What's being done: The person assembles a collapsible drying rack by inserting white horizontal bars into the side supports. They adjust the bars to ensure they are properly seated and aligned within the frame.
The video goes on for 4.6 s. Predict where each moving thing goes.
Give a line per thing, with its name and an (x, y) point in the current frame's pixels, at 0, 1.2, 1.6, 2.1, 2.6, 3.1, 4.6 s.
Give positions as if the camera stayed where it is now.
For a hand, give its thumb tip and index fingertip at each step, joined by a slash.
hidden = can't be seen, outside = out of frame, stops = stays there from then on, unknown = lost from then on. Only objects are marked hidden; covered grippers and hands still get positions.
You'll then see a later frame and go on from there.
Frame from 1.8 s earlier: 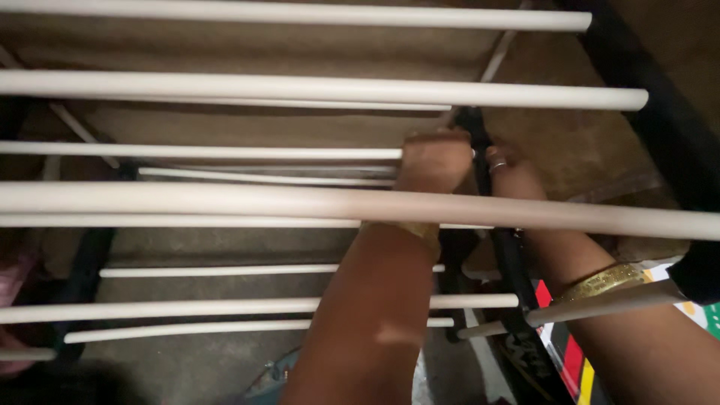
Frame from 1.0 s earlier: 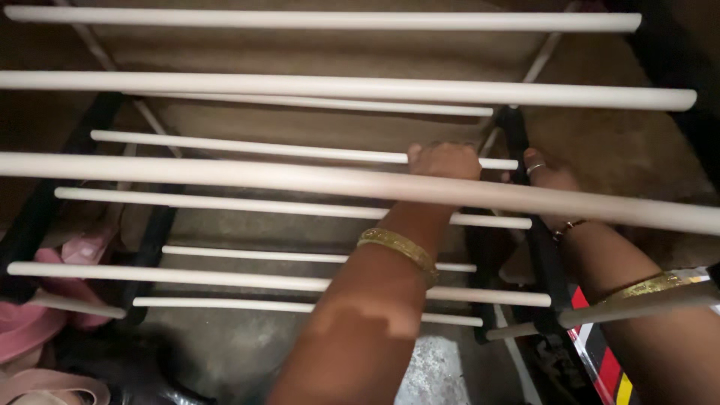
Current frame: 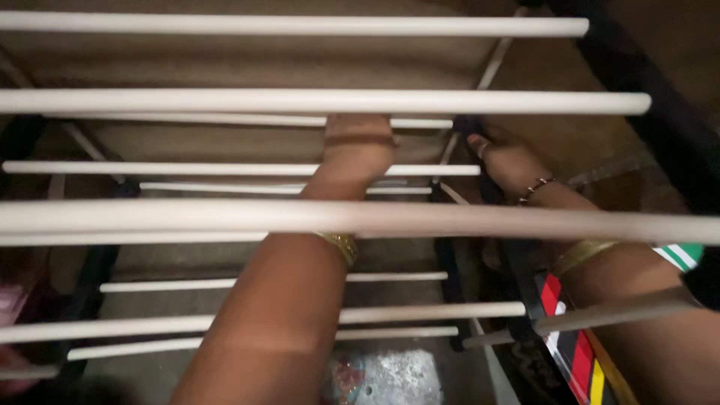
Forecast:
white rack rod: (250, 119) (252, 124) (244, 131) (221, 151) (221, 151) hidden hidden
left hand: (391, 136)/(382, 131) (375, 133)/(374, 137) (389, 130)/(385, 90) (365, 299)/(327, 250) (460, 345)/(442, 145) unknown
right hand: (475, 138)/(474, 138) (459, 173)/(465, 175) (466, 162)/(477, 168) (576, 187)/(562, 177) outside unknown

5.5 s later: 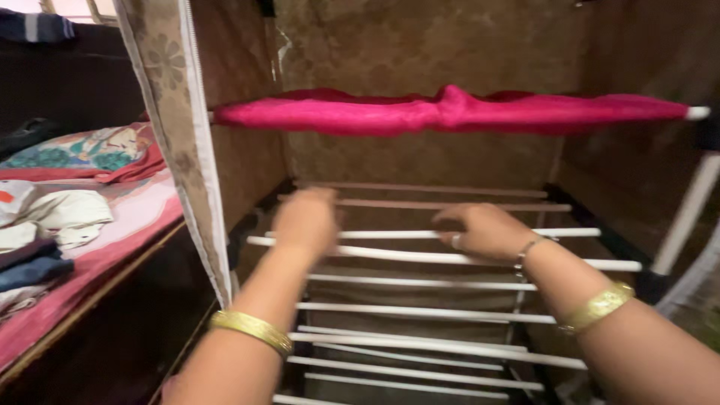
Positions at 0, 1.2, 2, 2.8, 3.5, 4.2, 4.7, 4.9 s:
white rack rod: (422, 234) (455, 221) (448, 220) (445, 224) (449, 226) (447, 211) (447, 221) (443, 220)
left hand: (337, 217)/(331, 207) (262, 210)/(260, 208) (259, 206)/(258, 206) (263, 201)/(256, 200) (258, 202)/(258, 203) (272, 190)/(255, 190) (271, 216)/(266, 203) (270, 215)/(268, 206)
right hand: (442, 239)/(437, 220) (354, 216)/(364, 218) (347, 221)/(361, 222) (351, 224)/(364, 226) (344, 226)/(356, 227) (347, 203)/(365, 209) (348, 216)/(360, 218) (351, 221)/(361, 215)

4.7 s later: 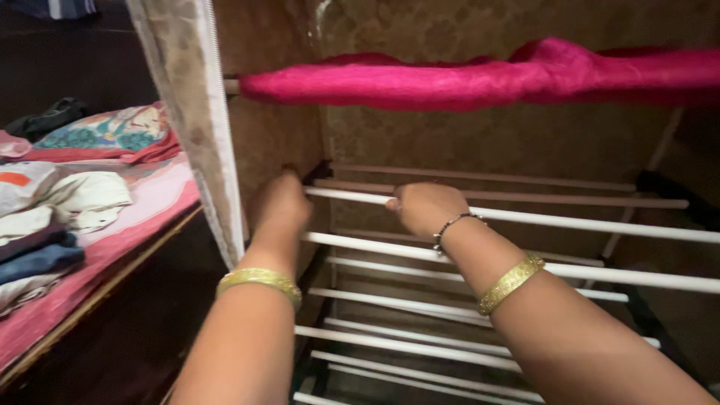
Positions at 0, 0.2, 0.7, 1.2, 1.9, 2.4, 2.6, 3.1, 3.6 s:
white rack rod: (512, 216) (508, 215) (487, 198) stops
white rack rod: (542, 269) (542, 269) (542, 269) (463, 268) (458, 269) (476, 277) (475, 277) (472, 267) (465, 277)
left hand: (296, 201)/(290, 186) (294, 200)/(292, 189) (323, 181)/(322, 159) (287, 229)/(247, 206) (279, 211)/(255, 202) (275, 211)/(254, 201) (276, 218)/(257, 201) (278, 221)/(258, 201) (244, 177)/(234, 166)
right hand: (385, 204)/(397, 205) (389, 210)/(399, 203) (383, 230)/(390, 204) (344, 249)/(347, 219) (338, 234)/(339, 217) (335, 233)/(334, 216) (334, 229)/(335, 212) (339, 227)/(339, 213) (347, 230)/(372, 227)

